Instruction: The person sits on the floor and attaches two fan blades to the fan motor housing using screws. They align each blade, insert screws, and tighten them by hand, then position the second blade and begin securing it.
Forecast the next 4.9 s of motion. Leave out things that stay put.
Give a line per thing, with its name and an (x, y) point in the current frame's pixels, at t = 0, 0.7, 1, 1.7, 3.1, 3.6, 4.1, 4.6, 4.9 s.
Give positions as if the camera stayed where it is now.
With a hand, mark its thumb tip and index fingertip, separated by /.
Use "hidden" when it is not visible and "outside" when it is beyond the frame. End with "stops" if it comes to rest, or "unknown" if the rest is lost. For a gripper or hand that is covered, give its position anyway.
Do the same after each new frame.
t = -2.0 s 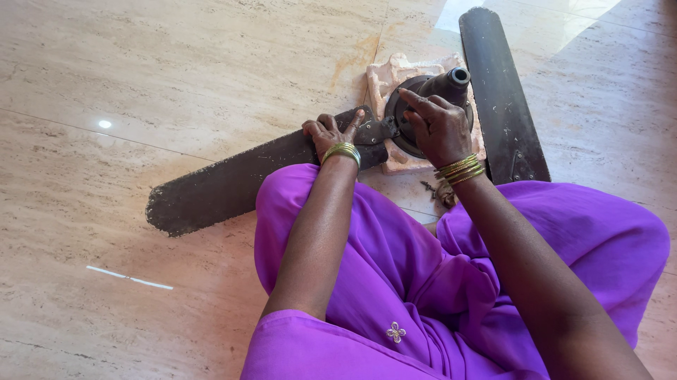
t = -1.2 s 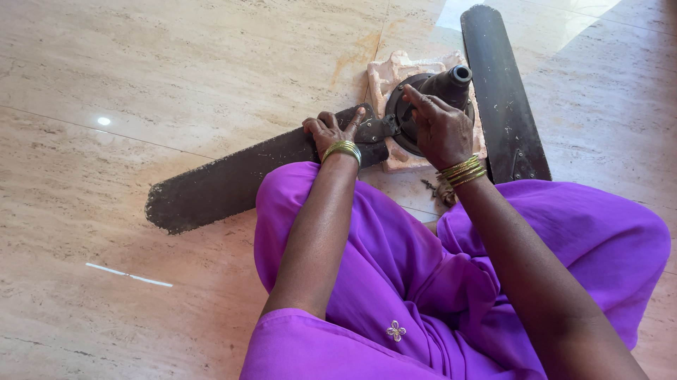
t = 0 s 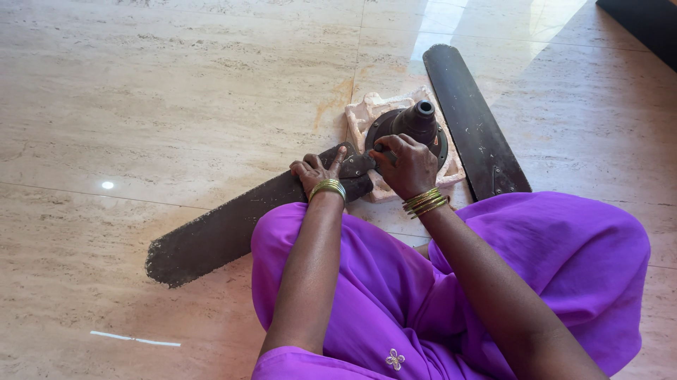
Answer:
black-handled screwdriver: (387, 154) (387, 147) (382, 142) (382, 142) (385, 141) (383, 146) (387, 148) (381, 149) (380, 147)
left hand: (340, 210)/(338, 148) (330, 195)/(336, 147) (335, 201)/(336, 147) (342, 215)/(338, 147) (332, 192)/(336, 147) (330, 192)/(338, 147) (331, 191)/(336, 146) (331, 194)/(336, 148) (328, 189)/(337, 148)
right hand: (369, 153)/(380, 144) (385, 146)/(386, 123) (382, 146)/(374, 123) (377, 142)/(372, 119) (377, 142)/(385, 132) (383, 148)/(375, 124) (381, 148)/(389, 141) (381, 150)/(371, 123) (382, 151)/(370, 131)

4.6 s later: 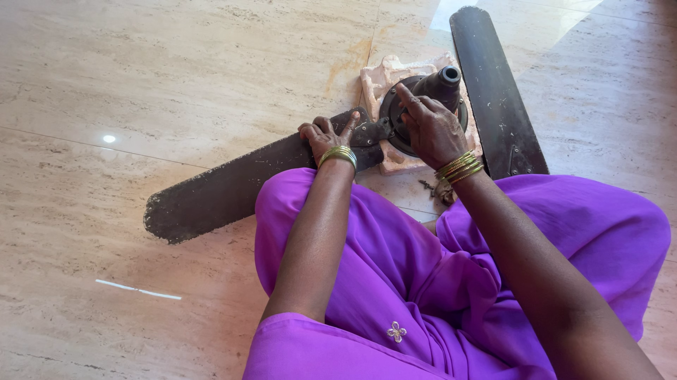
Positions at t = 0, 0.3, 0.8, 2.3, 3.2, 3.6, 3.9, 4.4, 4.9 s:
left hand: (342, 160)/(352, 111) (339, 155)/(353, 110) (341, 152)/(353, 110) (341, 153)/(351, 110) (344, 162)/(352, 109) (344, 151)/(353, 108) stops
right hand: (404, 114)/(397, 82) (404, 115)/(394, 92) (401, 114)/(392, 98) (402, 116)/(398, 101) (399, 120)/(399, 106) (412, 105)/(404, 89) (410, 105)/(400, 91) stops

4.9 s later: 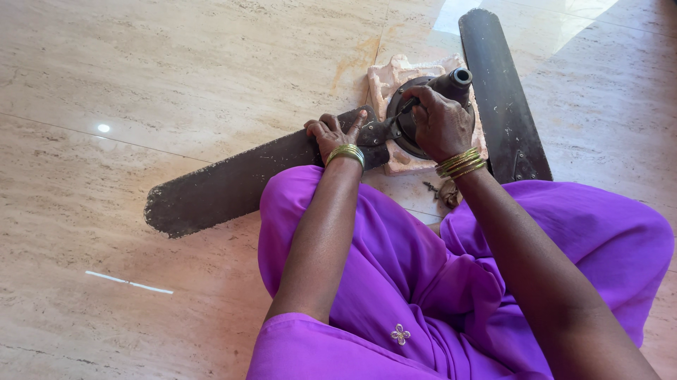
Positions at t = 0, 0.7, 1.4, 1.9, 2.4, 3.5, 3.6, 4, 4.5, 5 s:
right hand: (415, 108)/(407, 95) (406, 101)/(402, 79) (412, 100)/(408, 79) (414, 102)/(409, 79) (412, 98)/(408, 77) (411, 98)/(407, 82) (409, 101)/(411, 77) (410, 98)/(407, 85) stops

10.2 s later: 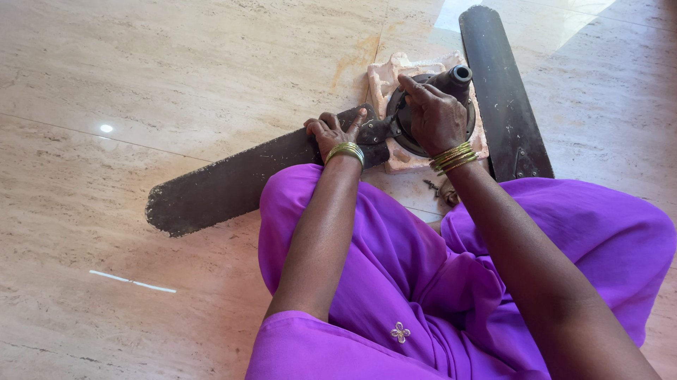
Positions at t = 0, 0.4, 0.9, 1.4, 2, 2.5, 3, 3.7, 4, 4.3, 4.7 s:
right hand: (409, 94)/(399, 76) (404, 97)/(399, 82) (397, 100)/(394, 86) (400, 98)/(401, 86) (396, 97)/(404, 87) (396, 99)/(403, 90) stops

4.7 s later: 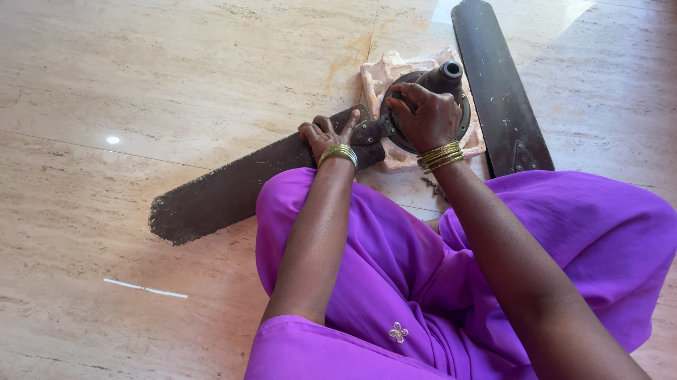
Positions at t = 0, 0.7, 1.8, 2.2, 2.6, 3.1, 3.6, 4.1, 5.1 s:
black-handled screwdriver: (395, 99) (397, 100) (403, 116) (449, 107) (570, 113) (553, 144) (552, 141) (546, 138) hidden
left hand: (345, 162)/(352, 109) (349, 174)/(352, 106) (348, 183)/(353, 111) (353, 191)/(355, 112) (345, 176)/(353, 115) (338, 167)/(351, 116) (339, 169)/(353, 115) (343, 172)/(353, 111) (352, 178)/(355, 113)
right hand: (389, 100)/(396, 89) (390, 101)/(398, 89) (392, 119)/(399, 107) (465, 97)/(468, 89) (618, 84)/(600, 91) (581, 115)/(557, 120) (575, 117)/(550, 123) (563, 115)/(541, 126) (513, 143)/(538, 143)

